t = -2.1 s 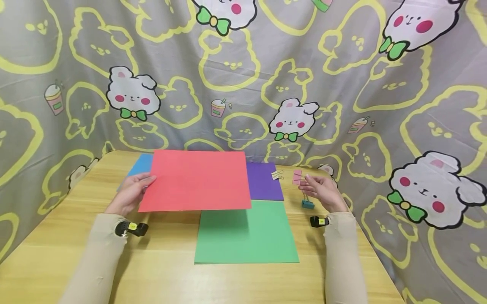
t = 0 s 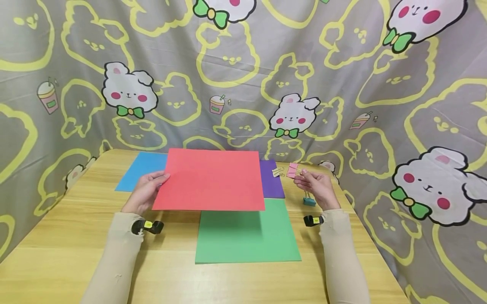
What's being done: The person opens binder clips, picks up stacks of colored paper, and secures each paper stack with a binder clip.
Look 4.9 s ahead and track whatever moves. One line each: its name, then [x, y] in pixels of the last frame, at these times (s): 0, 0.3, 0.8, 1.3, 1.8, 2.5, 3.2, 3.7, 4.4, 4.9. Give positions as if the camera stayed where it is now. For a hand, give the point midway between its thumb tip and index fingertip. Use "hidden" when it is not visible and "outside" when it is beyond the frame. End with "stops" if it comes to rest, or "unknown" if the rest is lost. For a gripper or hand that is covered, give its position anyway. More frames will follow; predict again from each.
red paper stack: [211, 179] [211, 179] [212, 180] [214, 181] [216, 182] [217, 183] stops
pink binder clip: [292, 171] [292, 171] [291, 171] [288, 173] [284, 174] [279, 176] [276, 177] [273, 179] [271, 180] [268, 181]
right hand: [302, 172] [303, 172] [300, 173] [298, 174] [294, 176] [289, 178] [285, 179] [282, 180] [279, 182] [277, 183]

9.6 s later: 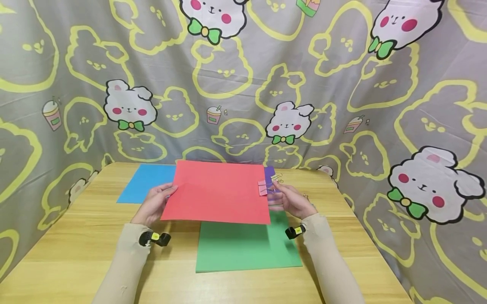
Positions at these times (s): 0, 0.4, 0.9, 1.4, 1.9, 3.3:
red paper stack: [218, 192] [218, 195] [216, 198] [210, 199] [191, 202] [144, 229]
pink binder clip: [263, 187] [262, 190] [260, 192] [255, 192] [237, 195] [192, 219]
left hand: [176, 185] [178, 186] [173, 188] [166, 188] [146, 190] [98, 221]
right hand: [270, 187] [269, 188] [267, 188] [262, 188] [243, 192] [196, 215]

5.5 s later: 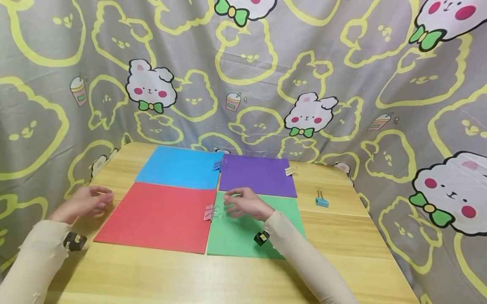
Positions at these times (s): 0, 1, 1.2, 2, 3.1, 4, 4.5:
teal binder clip: [322, 203] [322, 203] [322, 203] [322, 203] [331, 211] [316, 197] [282, 209]
green paper stack: [253, 225] [253, 225] [253, 225] [253, 225] [273, 221] stops
left hand: [109, 195] [214, 224] [225, 234] [234, 252] [243, 250] [244, 229] [268, 192]
right hand: [224, 198] [319, 174] [327, 180] [324, 201] [331, 203] [319, 185] [283, 192]

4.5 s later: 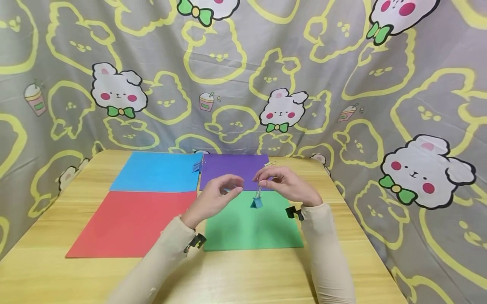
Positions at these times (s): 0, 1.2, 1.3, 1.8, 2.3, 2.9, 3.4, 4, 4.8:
teal binder clip: [256, 203] [251, 180] [249, 178] [246, 170] [237, 170] [232, 173] [278, 155] [309, 155] [309, 156]
left hand: [244, 188] [232, 194] [231, 192] [235, 186] [237, 179] [236, 182] [219, 186] [224, 202] [226, 205]
right hand: [259, 186] [257, 174] [256, 172] [251, 166] [243, 169] [240, 175] [284, 157] [316, 158] [317, 160]

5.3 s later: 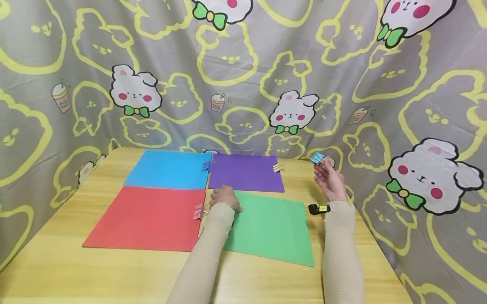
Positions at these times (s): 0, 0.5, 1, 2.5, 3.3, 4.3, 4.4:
green paper stack: [263, 225] [264, 227] [267, 229] [274, 228] [276, 220] [256, 178] [254, 177]
left hand: [234, 203] [238, 205] [234, 197] [239, 209] [239, 201] [213, 171] [211, 169]

